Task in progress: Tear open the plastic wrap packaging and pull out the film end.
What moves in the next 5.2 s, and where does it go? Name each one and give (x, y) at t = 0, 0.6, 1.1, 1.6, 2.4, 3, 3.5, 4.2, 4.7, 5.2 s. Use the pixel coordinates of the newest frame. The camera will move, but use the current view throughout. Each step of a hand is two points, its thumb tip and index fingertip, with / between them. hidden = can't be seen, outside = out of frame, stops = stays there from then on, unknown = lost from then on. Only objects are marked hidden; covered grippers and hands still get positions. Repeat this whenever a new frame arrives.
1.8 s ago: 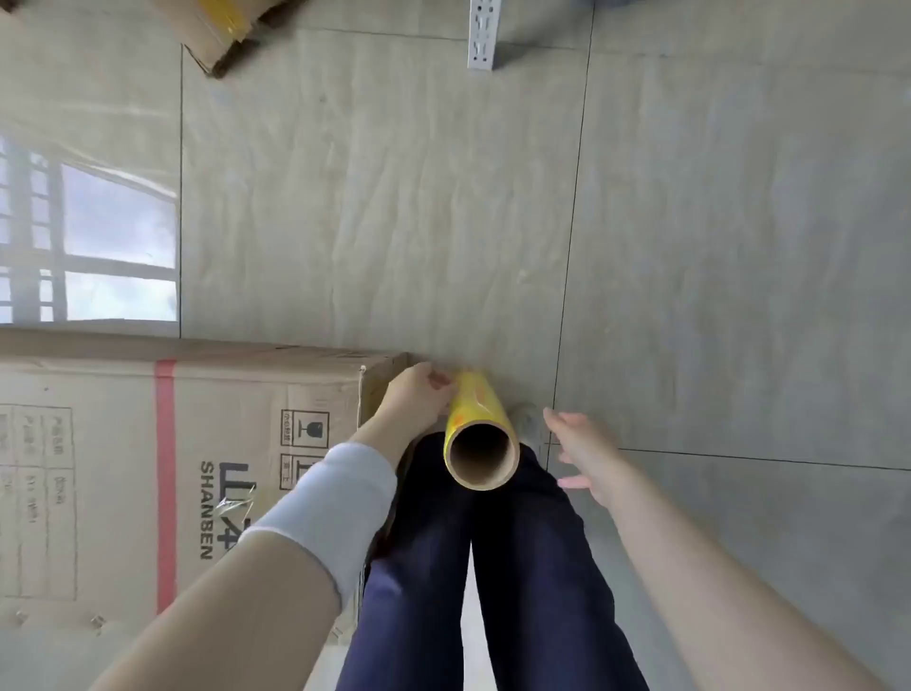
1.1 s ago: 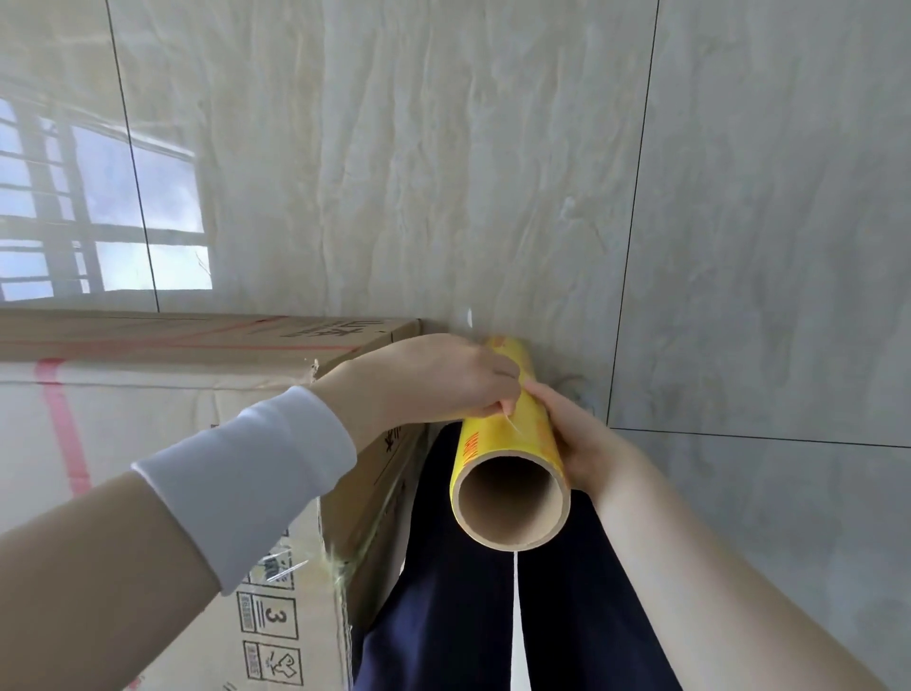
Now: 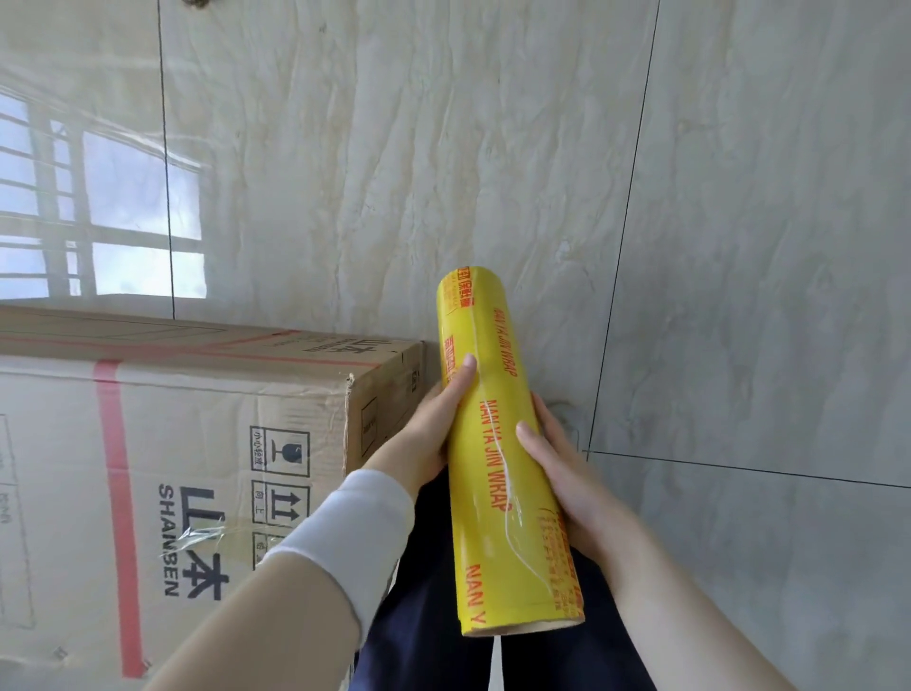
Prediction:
yellow roll of plastic wrap: (501, 445) (527, 395) (523, 385) (517, 380) (532, 401) (518, 400) (529, 397) (526, 403) (518, 397) (530, 414)
left hand: (480, 356)/(489, 384) (522, 324)/(496, 330) (516, 310)/(492, 319) (508, 304)/(488, 312) (539, 337)/(506, 317) (518, 335)/(486, 321) (541, 333)/(501, 308) (530, 336)/(508, 319) (502, 340)/(510, 335) (487, 319)/(533, 348)
right hand: (507, 427)/(521, 386) (521, 398)/(553, 393) (531, 378)/(561, 370) (616, 340)/(604, 353) (537, 269)/(539, 285) (506, 245)/(527, 250) (524, 223)/(528, 243) (609, 247)/(600, 230) (562, 209)/(560, 237) (572, 335)/(530, 371)

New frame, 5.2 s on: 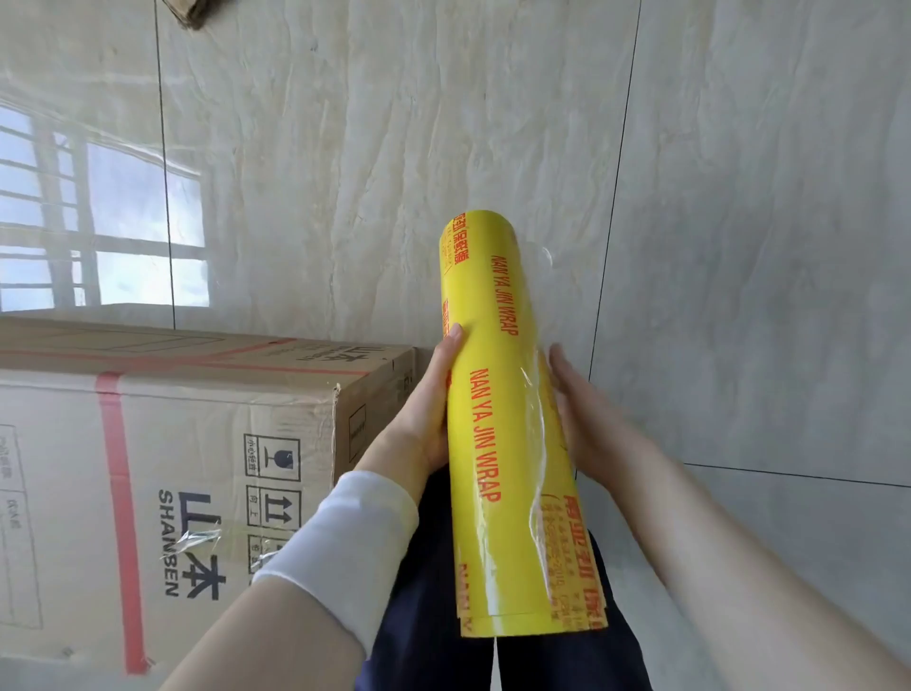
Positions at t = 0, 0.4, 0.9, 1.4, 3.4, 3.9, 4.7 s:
yellow roll of plastic wrap: (510, 420) (514, 446) (478, 427) (436, 417) (413, 417) (413, 418) (419, 421)
left hand: (466, 331)/(512, 357) (475, 354)/(464, 358) (451, 446)/(436, 459) (379, 324)/(374, 344) (333, 437)/(361, 432) (334, 402)/(357, 398) (417, 341)/(398, 358)
right hand: (549, 344)/(513, 378) (540, 387)/(504, 409) (496, 363)/(494, 393) (455, 347)/(461, 387) (415, 363)/(468, 366) (414, 362)/(468, 368) (444, 353)/(456, 375)

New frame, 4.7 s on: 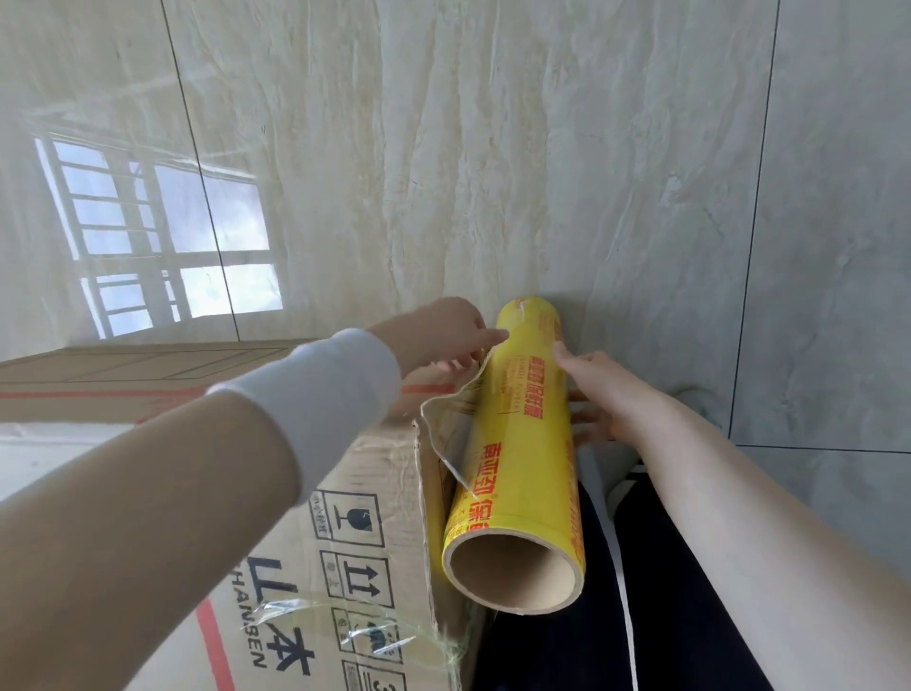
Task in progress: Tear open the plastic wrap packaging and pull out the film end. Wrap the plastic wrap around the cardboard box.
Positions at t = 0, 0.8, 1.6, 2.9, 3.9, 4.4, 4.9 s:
yellow roll of plastic wrap: (521, 435) (533, 420) (538, 441) (518, 443) (521, 435) (521, 438) (513, 453)
left hand: (507, 331)/(484, 356) (475, 302)/(479, 310) (516, 335)/(503, 341) (458, 333)/(457, 336) (496, 323)/(497, 311) (445, 305)/(446, 322) (569, 573)/(529, 512)
right hand: (544, 342)/(559, 366) (544, 316)/(524, 346) (555, 340)/(544, 378) (523, 332)/(551, 343) (522, 331)/(561, 337) (528, 360)/(579, 369) (607, 417)/(583, 421)

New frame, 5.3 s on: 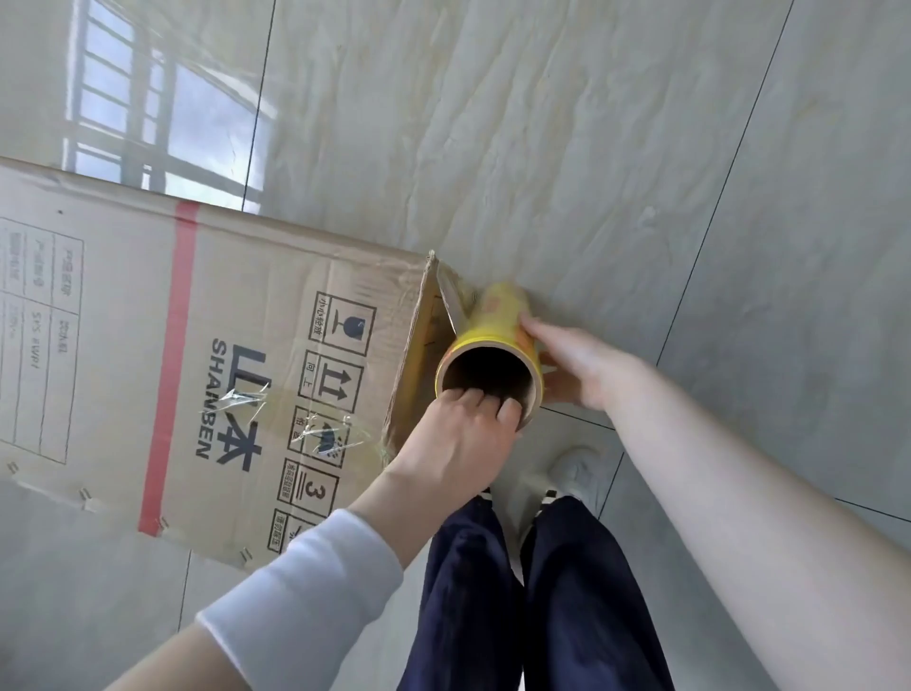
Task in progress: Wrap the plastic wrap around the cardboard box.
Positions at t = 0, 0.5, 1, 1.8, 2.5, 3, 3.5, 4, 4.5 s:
yellow roll of plastic wrap: (492, 359) (505, 367) (497, 396) (477, 453) (439, 504) (475, 512) (453, 573) (433, 606) (433, 630)
left hand: (509, 424)/(491, 427) (536, 425)/(509, 431) (542, 446)/(514, 450) (487, 520)/(461, 513) (459, 486)/(483, 508) (442, 474)/(454, 459) (420, 551)/(432, 547) (391, 595)/(401, 544) (410, 602)/(419, 571)
right hand: (510, 308)/(508, 331) (522, 318)/(524, 358) (519, 347)/(507, 373) (511, 412)/(485, 426) (478, 461)/(438, 473) (536, 501)/(483, 489) (485, 522)/(487, 523) (468, 582)/(467, 555) (474, 645)/(483, 600)

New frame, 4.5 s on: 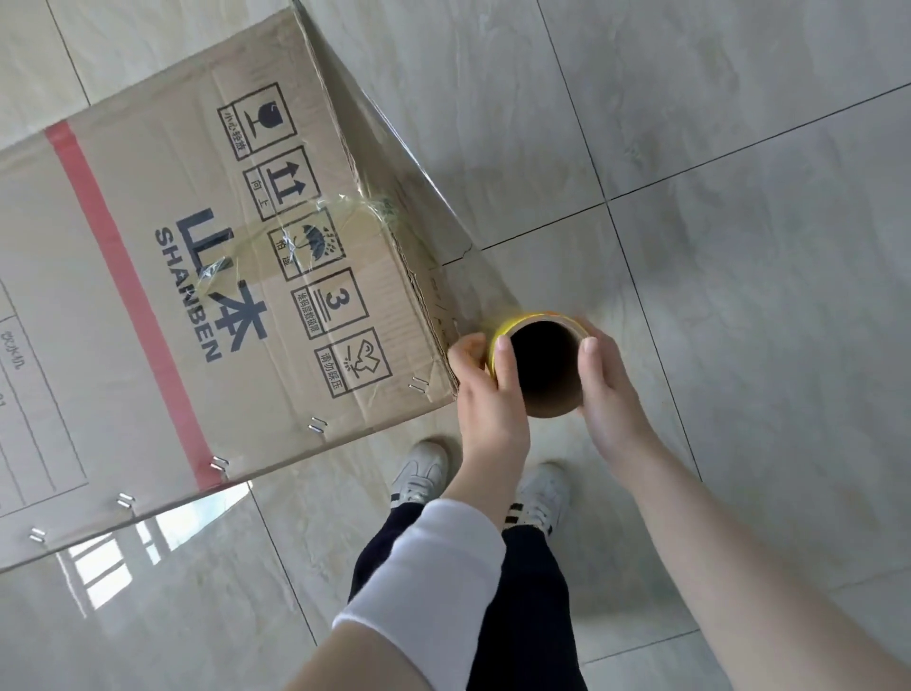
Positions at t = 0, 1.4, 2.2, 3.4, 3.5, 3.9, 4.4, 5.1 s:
yellow roll of plastic wrap: (539, 363) (427, 499) (350, 528) (221, 602) (219, 603) (196, 610) (125, 631) (58, 664)
left hand: (496, 336)/(490, 329) (400, 449)/(418, 437) (335, 490)/(360, 468) (178, 593)/(212, 570) (181, 557)/(204, 517) (193, 577)/(239, 554) (100, 566)/(142, 538) (27, 642)/(60, 625)
right hand: (581, 330)/(566, 317) (465, 514)/(476, 480) (391, 533)/(387, 510) (258, 580)/(268, 568) (257, 582)/(263, 569) (208, 659)/(247, 585) (159, 611)/(151, 610) (74, 648)/(103, 623)

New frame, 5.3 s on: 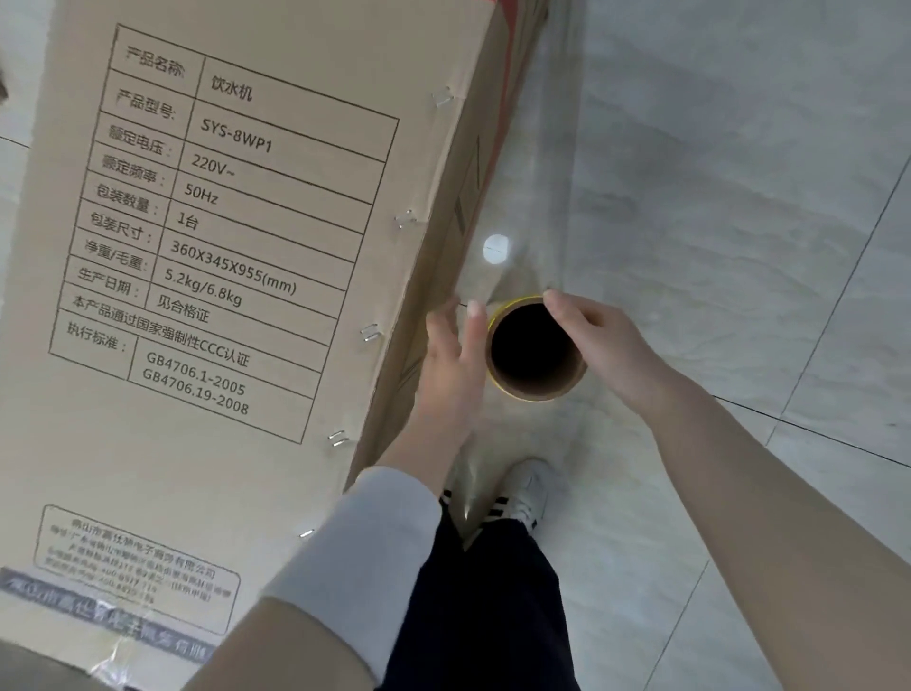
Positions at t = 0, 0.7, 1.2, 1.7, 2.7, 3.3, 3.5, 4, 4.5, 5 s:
yellow roll of plastic wrap: (534, 346) (496, 438) (482, 451) (477, 511) (443, 570) (406, 651) (409, 640) outside outside outside
left hand: (476, 299)/(472, 297) (452, 437)/(458, 409) (448, 409)/(466, 393) (434, 453)/(433, 419) (429, 536)/(447, 499) (369, 635)/(369, 593) (398, 603)/(421, 571) outside/(349, 665) (365, 655)/(364, 635) outside
right hand: (545, 290)/(528, 317) (488, 387)/(500, 383) (515, 428)/(489, 428) (483, 469)/(494, 475) (470, 587)/(475, 512) (411, 621)/(416, 627) (426, 637)/(417, 595) (381, 671)/(385, 657) outside/(410, 649) outside

